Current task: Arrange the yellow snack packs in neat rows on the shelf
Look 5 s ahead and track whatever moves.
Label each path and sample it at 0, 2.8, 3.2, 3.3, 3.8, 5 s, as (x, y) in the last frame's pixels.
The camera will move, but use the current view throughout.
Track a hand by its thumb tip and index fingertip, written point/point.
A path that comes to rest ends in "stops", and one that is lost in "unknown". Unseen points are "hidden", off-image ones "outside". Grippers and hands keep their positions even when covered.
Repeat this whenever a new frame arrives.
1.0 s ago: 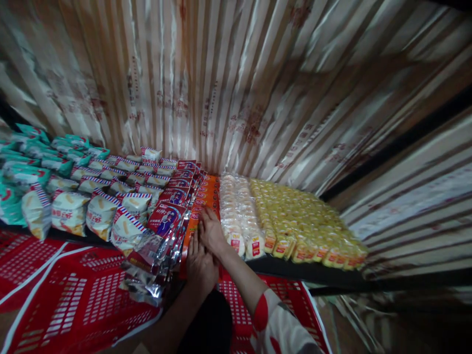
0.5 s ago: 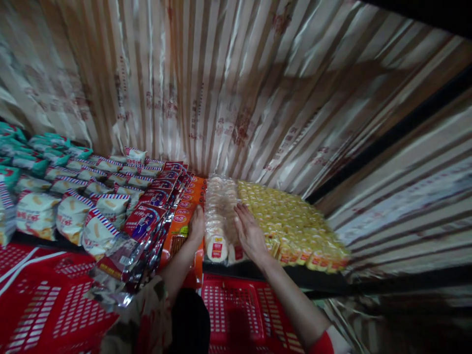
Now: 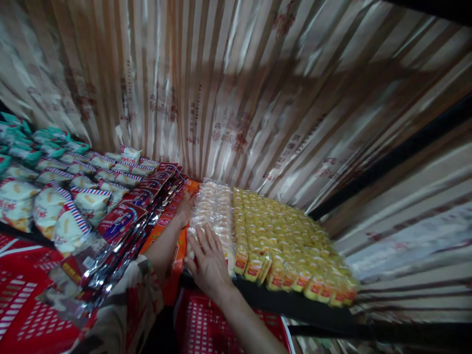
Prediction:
left hand: (185, 191)/(192, 191) (199, 178)/(206, 181) (199, 194)/(201, 195) (200, 203)/(202, 201) (224, 279)/(224, 256) (234, 274)/(229, 250)

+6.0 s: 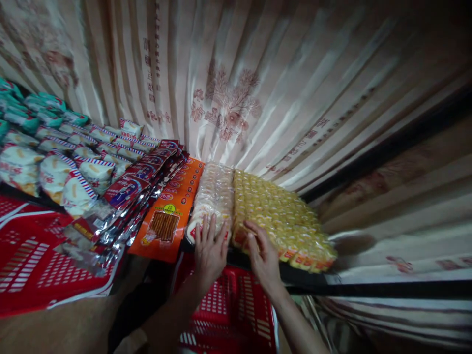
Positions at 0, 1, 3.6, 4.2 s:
white round snack pack with red label: hidden (196, 296) (215, 303) (230, 279)
left hand: (225, 241)/(228, 223) (208, 229)/(201, 212) (214, 290)/(215, 290) (225, 271)/(222, 270)
right hand: (249, 235)/(244, 223) (220, 254)/(218, 235) unknown

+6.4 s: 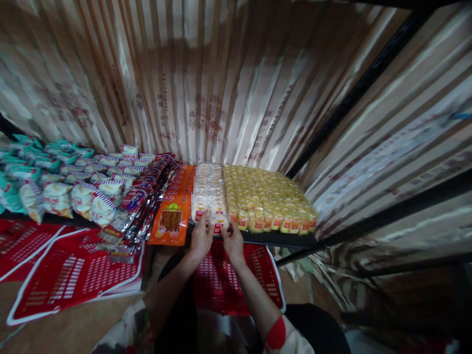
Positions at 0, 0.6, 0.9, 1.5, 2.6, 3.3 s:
left hand: (211, 225)/(209, 211) (211, 220)/(210, 208) (211, 219)/(209, 207) (206, 216)/(205, 206) stops
right hand: (222, 227)/(225, 220) (222, 231)/(228, 218) (220, 236)/(219, 221) (215, 224)/(219, 213) (216, 223)/(216, 211) (204, 221)/(201, 207)

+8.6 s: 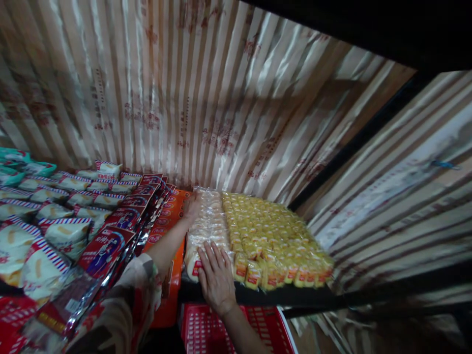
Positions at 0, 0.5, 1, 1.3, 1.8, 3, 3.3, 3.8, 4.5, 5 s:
white round snack pack with red label: hidden hidden (213, 265) (220, 276) (221, 281) stops
yellow snack pack with red label: hidden hidden hidden hidden (264, 278) (276, 282) (275, 287) stops
left hand: (200, 191)/(204, 195) (208, 282)/(211, 267) (203, 302)/(212, 287) (219, 310)/(232, 301) (247, 320)/(256, 301) (248, 299)/(259, 278) (248, 299)/(257, 277) (246, 299)/(257, 277) (247, 300)/(260, 281) (247, 298)/(262, 285)
right hand: (201, 269)/(198, 250) (201, 271)/(197, 252) (210, 270)/(209, 249) (235, 290)/(227, 271) (276, 306)/(266, 287) (281, 295)/(271, 275) (278, 272)/(269, 259) (263, 260)/(260, 262) (261, 259)/(255, 257) (270, 258)/(265, 252)

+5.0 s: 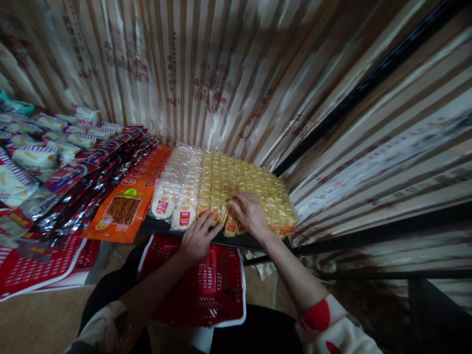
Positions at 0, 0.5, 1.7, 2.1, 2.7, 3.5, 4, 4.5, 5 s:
yellow snack pack with red label: (231, 227) (232, 227) (231, 226) (231, 227) (231, 230) (242, 241) (220, 236) (216, 232) (215, 233)
yellow snack pack with red label: (223, 215) (225, 214) (225, 214) (225, 214) (225, 214) (225, 214) (225, 214) (225, 215) (228, 229)
left hand: (207, 234)/(223, 225) (206, 234)/(223, 224) (207, 234)/(224, 224) (207, 233)/(224, 224) (207, 233)/(224, 224) (210, 236)/(223, 225) (218, 246)/(219, 226) (214, 237)/(213, 221) (213, 237)/(213, 221)
right hand: (232, 202)/(230, 198) (236, 223)/(234, 214) (231, 208)/(229, 202) (235, 231)/(231, 222) (237, 236)/(232, 225) (245, 236)/(247, 227) (236, 231)/(233, 213) (230, 213)/(222, 205) (235, 228)/(234, 231)

